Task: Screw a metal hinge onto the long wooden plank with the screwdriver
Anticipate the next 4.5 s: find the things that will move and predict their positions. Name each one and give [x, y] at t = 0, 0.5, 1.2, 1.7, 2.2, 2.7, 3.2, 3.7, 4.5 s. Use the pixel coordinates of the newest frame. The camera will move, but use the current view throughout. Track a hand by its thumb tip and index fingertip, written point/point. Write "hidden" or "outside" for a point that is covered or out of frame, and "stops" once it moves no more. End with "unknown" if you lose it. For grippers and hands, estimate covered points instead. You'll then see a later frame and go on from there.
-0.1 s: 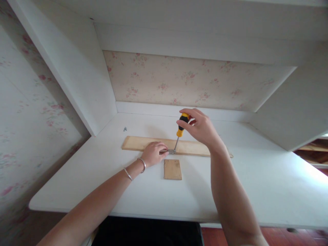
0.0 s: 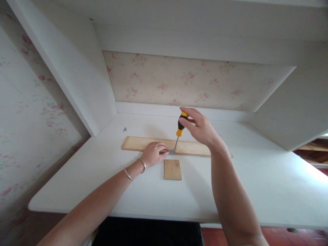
yellow and black screwdriver: [179, 132] [178, 132] [172, 132] [174, 131] stops
right hand: [183, 120]/[179, 109] [181, 121]/[176, 113] [174, 133]/[173, 126] [169, 127]/[178, 124] [175, 128]/[176, 122] [174, 127]/[178, 121] [174, 129]/[178, 124] [175, 130]/[174, 122] [175, 128]/[178, 123]

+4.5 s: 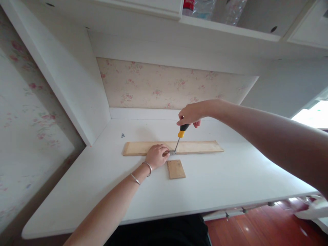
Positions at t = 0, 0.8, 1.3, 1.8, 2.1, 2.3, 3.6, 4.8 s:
right hand: [181, 131]/[182, 126] [180, 130]/[179, 125] [180, 129]/[179, 122] [180, 130]/[182, 125] [179, 127]/[184, 124] [180, 127]/[182, 124] [178, 125]/[183, 124] [179, 124]/[183, 122]

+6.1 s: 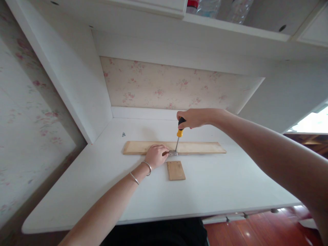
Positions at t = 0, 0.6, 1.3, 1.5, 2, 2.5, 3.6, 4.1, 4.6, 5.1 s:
yellow and black screwdriver: [179, 133] [180, 133] [179, 133] [179, 133] [181, 140] [180, 137] [181, 130] [180, 128] [195, 135] [191, 144]
left hand: [168, 154]/[169, 154] [168, 154]/[170, 154] [168, 154]/[170, 153] [167, 155]/[168, 149] [167, 156]/[168, 144] [168, 155]/[167, 144] [130, 135]/[130, 137] [125, 135]/[121, 136] stops
right hand: [180, 128]/[181, 124] [176, 127]/[183, 123] [172, 124]/[183, 119] [174, 125]/[181, 121] [183, 136]/[183, 130] [179, 132]/[185, 123] [180, 119]/[183, 117] [183, 119]/[186, 118] [211, 130]/[211, 135] [205, 141]/[206, 146]

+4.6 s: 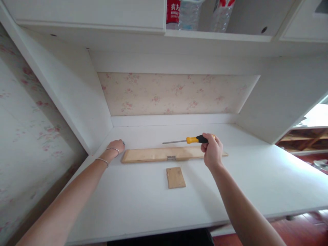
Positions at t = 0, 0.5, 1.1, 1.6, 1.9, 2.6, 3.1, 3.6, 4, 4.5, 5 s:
yellow and black screwdriver: [190, 140] [188, 149] [179, 147] [166, 158] [166, 157] [165, 158] [164, 159] [164, 158] [164, 159] [172, 149] [196, 150]
small metal screw: hidden hidden [136, 138] [139, 143] [138, 143] [139, 144] [139, 144] [138, 144] [138, 144] [144, 135] [166, 149]
left hand: [123, 145]/[121, 145] [123, 145]/[121, 146] [135, 142]/[135, 144] [141, 146]/[142, 146] [142, 146]/[142, 146] [143, 146]/[143, 146] [143, 146]/[142, 146] [143, 146]/[142, 147] [143, 146]/[142, 147] [149, 148]/[150, 149] [165, 161]/[165, 161]
right hand: [204, 134]/[206, 139] [201, 145]/[203, 151] [192, 149]/[191, 152] [178, 162]/[177, 166] [178, 161]/[177, 166] [177, 163]/[174, 165] [175, 165]/[172, 166] [175, 165]/[172, 166] [172, 170]/[169, 160] [184, 155]/[180, 153] [213, 145]/[212, 152]

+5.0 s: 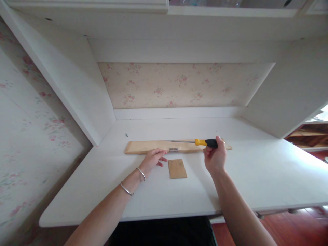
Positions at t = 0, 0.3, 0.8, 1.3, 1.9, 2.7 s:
yellow and black screwdriver: [198, 142] [200, 148] [203, 148] stops
small square wooden piece: [177, 169] [177, 169] [177, 169] [177, 169] [177, 168] [172, 165]
small metal screw: [168, 141] [171, 154] hidden hidden hidden hidden
left hand: [166, 152]/[167, 153] [168, 153]/[169, 153] [168, 152]/[168, 152] [168, 154]/[168, 153] [176, 179]/[171, 157] [170, 174]/[168, 157]

